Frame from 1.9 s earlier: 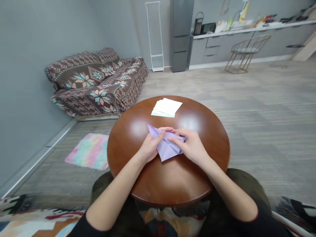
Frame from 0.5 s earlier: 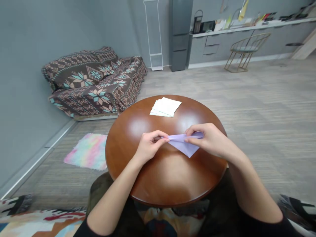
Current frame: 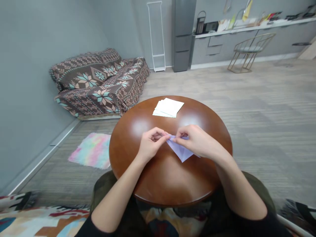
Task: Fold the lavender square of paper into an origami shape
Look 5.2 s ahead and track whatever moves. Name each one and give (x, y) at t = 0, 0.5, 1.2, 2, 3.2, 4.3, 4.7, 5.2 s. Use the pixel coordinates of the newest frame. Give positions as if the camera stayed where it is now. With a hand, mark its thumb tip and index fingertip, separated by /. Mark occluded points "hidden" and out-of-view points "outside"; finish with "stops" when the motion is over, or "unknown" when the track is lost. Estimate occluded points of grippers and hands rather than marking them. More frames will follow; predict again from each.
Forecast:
lavender origami paper: (182, 149) (181, 148) (186, 148) (192, 147) (177, 146) (180, 145) (179, 147) (179, 150)
left hand: (170, 137)/(166, 137) (166, 131)/(164, 131) (168, 135)/(166, 130) (172, 141)/(169, 140) (168, 134)/(167, 137) (162, 130)/(162, 131) (165, 132)/(163, 135) (166, 132)/(162, 136)
right hand: (173, 139)/(179, 146) (173, 137)/(179, 141) (181, 138)/(185, 142) (187, 140)/(189, 144) (174, 138)/(175, 145) (178, 138)/(179, 145) (177, 140)/(177, 146) (172, 139)/(173, 144)

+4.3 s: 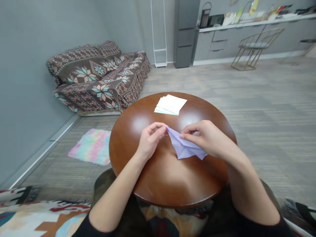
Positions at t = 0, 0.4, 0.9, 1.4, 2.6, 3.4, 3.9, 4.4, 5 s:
lavender origami paper: (185, 145) (184, 146) (184, 149) (184, 150) (184, 150) (185, 152) (181, 150) (180, 147) (188, 149)
left hand: (166, 128)/(166, 129) (169, 130)/(166, 133) (170, 130)/(166, 134) (168, 129)/(165, 132) (172, 134)/(171, 139) (172, 134)/(167, 137) (170, 133)/(165, 138) (174, 136)/(171, 135) (177, 141)/(175, 137)
right hand: (183, 137)/(184, 144) (182, 138)/(182, 145) (176, 138)/(177, 143) (178, 139)/(180, 145) (178, 138)/(179, 143) (175, 139)/(176, 144) (172, 145)/(178, 148) (179, 142)/(180, 138) (186, 140)/(188, 139)

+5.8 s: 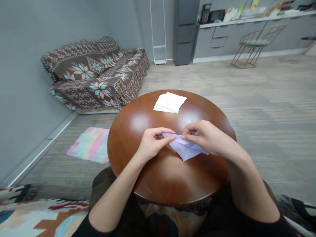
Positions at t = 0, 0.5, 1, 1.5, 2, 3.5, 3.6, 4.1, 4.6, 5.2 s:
lavender origami paper: (186, 147) (185, 148) (186, 146) (174, 111) (181, 114) (182, 111) (182, 110) (183, 112) (184, 119) (184, 117)
left hand: (176, 139)/(175, 134) (177, 140)/(176, 137) (178, 144)/(176, 146) (167, 127)/(167, 130) (170, 130)/(170, 126) (172, 131)/(170, 128) (172, 131)/(169, 128) (170, 129)/(166, 126) (168, 127)/(161, 123) (168, 127)/(169, 128)
right hand: (185, 137)/(186, 144) (188, 138)/(189, 145) (186, 130)/(184, 134) (168, 127)/(172, 128) (170, 128)/(171, 130) (169, 129)/(173, 131) (168, 130)/(172, 131) (173, 125)/(178, 129) (170, 127)/(172, 128) (171, 126)/(174, 127)

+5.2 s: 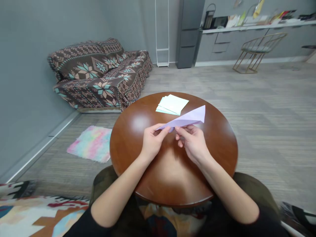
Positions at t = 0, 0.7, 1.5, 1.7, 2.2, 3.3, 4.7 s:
lavender origami paper: (188, 118) (186, 115) (197, 115) (200, 112) (186, 107) (207, 121) (171, 118)
left hand: (171, 128)/(172, 129) (175, 133)/(175, 129) (172, 128)/(172, 129) (172, 128)/(173, 131) (178, 133)/(177, 134) (174, 129)/(171, 131) (173, 130)/(168, 136)
right hand: (175, 127)/(177, 128) (178, 124)/(182, 128) (177, 126)/(179, 125) (178, 126)/(180, 125) (180, 126)/(193, 115) (175, 127)/(176, 129) (169, 135)/(166, 136)

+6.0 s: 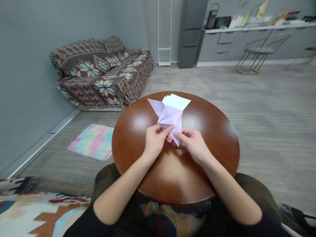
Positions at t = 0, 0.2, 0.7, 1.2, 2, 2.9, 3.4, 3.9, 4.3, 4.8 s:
lavender origami paper: (170, 118) (167, 117) (169, 117) (174, 119) (172, 119) (153, 113) (156, 114) (178, 121) (176, 130) (174, 130)
left hand: (175, 126)/(170, 134) (172, 125)/(168, 132) (174, 126)/(170, 134) (180, 131)/(176, 134) (178, 130)/(175, 133) (164, 120)/(159, 122) (163, 120)/(159, 123) (176, 128)/(169, 123) (166, 129)/(160, 129) (161, 127)/(160, 126)
right hand: (172, 133)/(171, 137) (170, 135)/(170, 138) (173, 134)/(174, 138) (177, 130)/(176, 132) (178, 131)/(177, 134) (180, 132)/(179, 135) (177, 138)/(177, 140) (185, 124)/(190, 124) (186, 134)/(194, 127) (187, 137)/(187, 130)

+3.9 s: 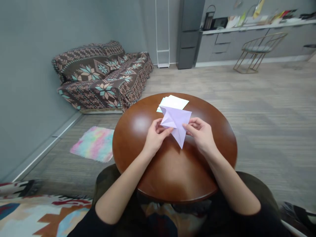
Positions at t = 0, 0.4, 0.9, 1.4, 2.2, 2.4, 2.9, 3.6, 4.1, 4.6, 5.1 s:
lavender origami paper: (176, 121) (175, 131) (172, 130) (173, 132) (183, 137) (184, 142) (175, 146) (179, 115) (166, 121) (178, 128) (191, 122)
left hand: (173, 128)/(167, 123) (164, 129)/(159, 130) (159, 128)/(159, 127) (159, 126)/(161, 126) (181, 151)/(181, 138) (179, 142)/(180, 137) (178, 137)/(178, 132) (178, 143)/(179, 143) (174, 128)/(177, 130) (181, 137)/(177, 144) (186, 139)/(178, 129)
right hand: (182, 125)/(187, 125) (184, 134)/(192, 127) (184, 137)/(186, 130) (183, 139)/(182, 138) (193, 124)/(194, 130) (186, 133)/(188, 137) (188, 135)/(188, 126) (193, 127)/(193, 124) (178, 139)/(184, 140) (178, 142)/(179, 136) (193, 128)/(192, 130)

